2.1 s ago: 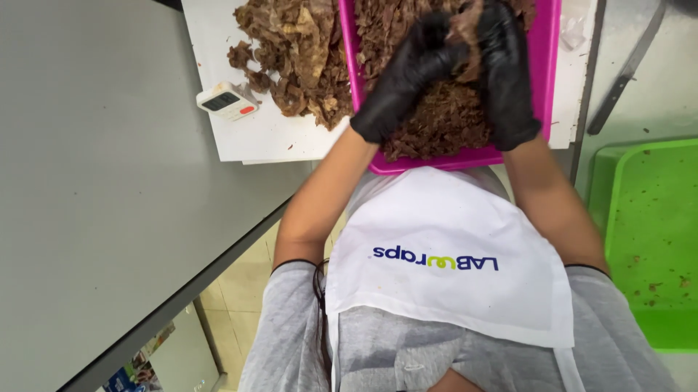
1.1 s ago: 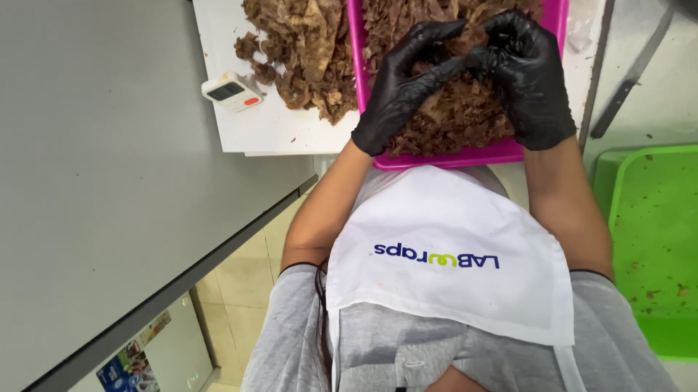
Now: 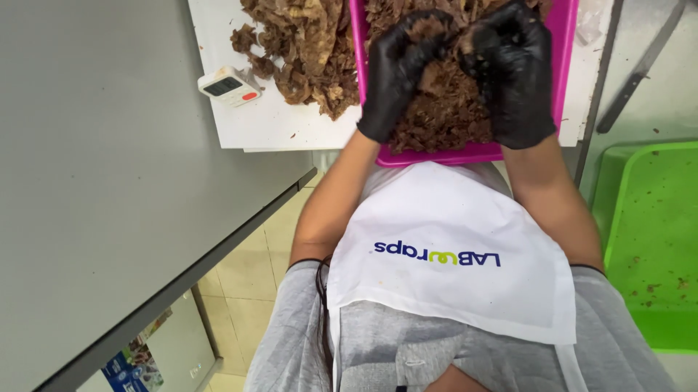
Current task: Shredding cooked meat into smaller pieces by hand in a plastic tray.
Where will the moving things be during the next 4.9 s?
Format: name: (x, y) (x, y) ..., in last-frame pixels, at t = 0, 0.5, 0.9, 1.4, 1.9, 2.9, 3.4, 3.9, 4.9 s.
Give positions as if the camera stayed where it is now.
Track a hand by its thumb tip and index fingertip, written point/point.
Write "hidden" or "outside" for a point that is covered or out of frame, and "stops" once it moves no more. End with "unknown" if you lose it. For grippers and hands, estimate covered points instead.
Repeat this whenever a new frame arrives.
piece of cooked brown meat: (436, 33) (448, 21) (462, 17) (479, 22) (474, 22) (519, 36) (518, 23) (566, 65) (461, 21)
left hand: (438, 46)/(439, 19) (445, 43)/(443, 5) (442, 35)/(455, 8) (457, 53)/(458, 17) (467, 33)/(467, 1) (509, 51)/(523, 23) (504, 43)/(514, 19) outside (442, 31)/(445, 4)
right hand: (478, 34)/(482, 35) (466, 30)/(475, 21) (478, 22)/(471, 21) (481, 3)/outside (497, 26)/(500, 9) (538, 40)/(536, 35) (537, 22)/(543, 16) (569, 55)/(574, 48) (480, 28)/outside

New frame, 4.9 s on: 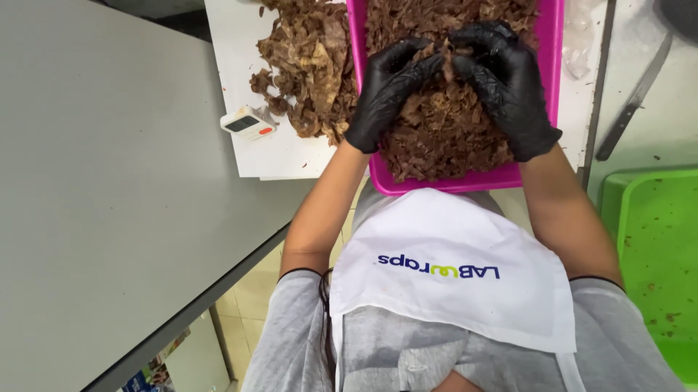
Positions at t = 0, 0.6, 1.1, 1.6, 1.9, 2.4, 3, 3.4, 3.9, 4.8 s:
piece of cooked brown meat: (446, 54) (443, 54) (452, 50) (443, 40) (480, 24) (435, 61) (484, 71) (476, 69) (494, 64) (468, 60)
left hand: (431, 63)/(433, 41) (440, 57)/(442, 45) (437, 47)/(433, 23) (427, 57)/(438, 36) (442, 78)/(446, 65) (423, 39)/(437, 17) (421, 38)/(434, 14) (446, 52)/(448, 32) (437, 50)/(425, 24) (472, 71)/(475, 41)
right hand: (461, 60)/(458, 36) (459, 59)/(462, 44) (474, 64)/(474, 59) (457, 52)/(459, 27) (472, 23)/(476, 12) (428, 85)/(435, 49) (468, 75)/(477, 68) (485, 75)/(483, 58) (475, 70)/(482, 53) (474, 29)/(474, 53)

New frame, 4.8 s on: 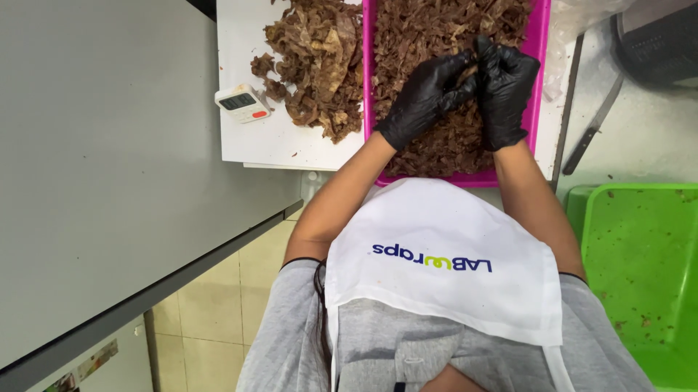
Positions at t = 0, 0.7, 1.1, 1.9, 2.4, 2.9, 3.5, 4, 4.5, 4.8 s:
piece of cooked brown meat: (471, 72) (474, 53) (443, 67) (443, 57) (416, 44) (455, 57) (404, 30) (453, 65) (451, 63) (465, 67)
left hand: (473, 83)/(478, 55) (443, 67)/(444, 38) (451, 74)/(452, 57) (444, 72)/(447, 59) (429, 53)/(424, 40) (439, 76)/(440, 46) (397, 46)/(410, 54) (448, 85)/(443, 72) (427, 72)/(426, 50) (448, 76)/(454, 57)
right hand: (481, 43)/(477, 66) (492, 65)/(493, 50) (468, 76)/(470, 65) (460, 68)/(467, 57) (497, 73)/(494, 57) (457, 73)/(465, 60) (455, 105)/(458, 100) (460, 70)/(466, 60) (483, 62)/(481, 52) (479, 70)/(480, 59)

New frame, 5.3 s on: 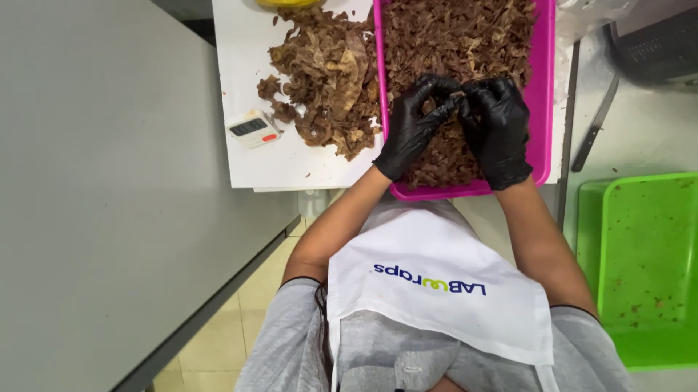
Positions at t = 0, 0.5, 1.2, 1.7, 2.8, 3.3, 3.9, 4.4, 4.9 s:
piece of cooked brown meat: (458, 97) (463, 111) (455, 100) hidden hidden (458, 80) (473, 88) (461, 94) (462, 91)
left hand: (456, 102)/(456, 89) (470, 113)/(475, 100) (461, 105)/(462, 97) (411, 82)/(407, 55) (439, 100)/(447, 94) (450, 103)/(452, 88) (431, 106)/(441, 96) (447, 104)/(450, 87) (447, 113)/(447, 93)
right hand: (467, 102)/(467, 89) (507, 89)/(512, 83) (491, 80)/(492, 72) (456, 84)/(441, 66) (442, 100)/(459, 109) (465, 112)/(482, 85) (496, 102)/(484, 90) (456, 120)/(459, 105) (467, 100)/(462, 84)

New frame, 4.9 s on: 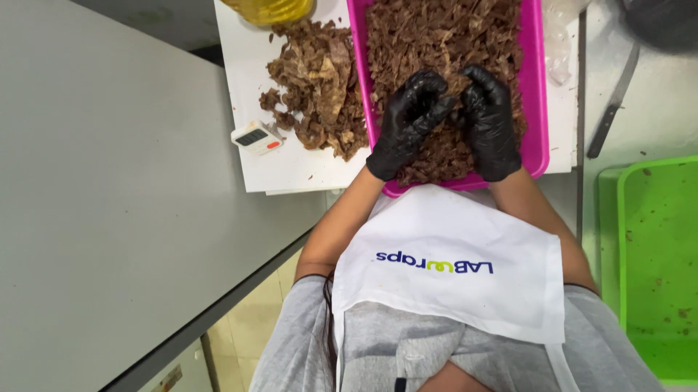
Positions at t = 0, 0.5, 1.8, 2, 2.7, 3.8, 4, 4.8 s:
piece of cooked brown meat: (456, 85) (448, 96) (481, 110) (481, 109) (480, 108) (450, 96) (445, 93) hidden
left hand: (443, 108)/(440, 88) (439, 111)/(437, 90) (402, 70)/(405, 51) (403, 71)/(406, 51) (388, 62)/(386, 46) (436, 101)/(441, 87) (437, 87)/(436, 70) (401, 88)/(400, 68)
right hand: (462, 93)/(458, 78) (452, 118)/(458, 94) (456, 111)/(459, 102) (449, 116)/(443, 99) (455, 111)/(461, 97) (457, 103)/(461, 95) (454, 104)/(454, 99) unknown

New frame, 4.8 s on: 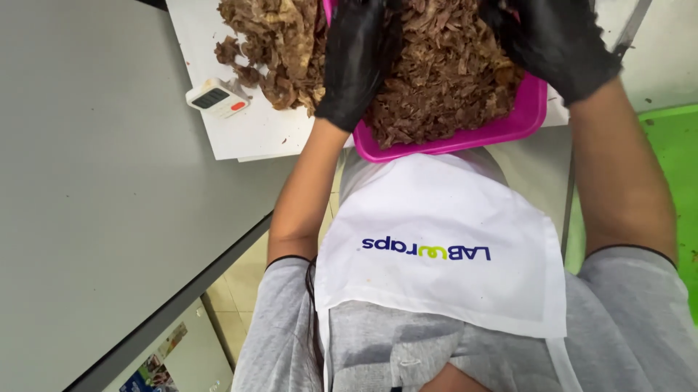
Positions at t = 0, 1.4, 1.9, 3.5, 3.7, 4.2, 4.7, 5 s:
large fatty chunk of cooked meat: hidden (441, 23) (470, 20) (312, 4) (345, 29) (363, 67) outside (494, 5)
left hand: (394, 25)/outside (423, 45)/(414, 5) (442, 68)/(447, 42) (379, 24)/outside (355, 37)/(357, 0) (340, 68)/(325, 39) (466, 12)/outside (487, 15)/outside

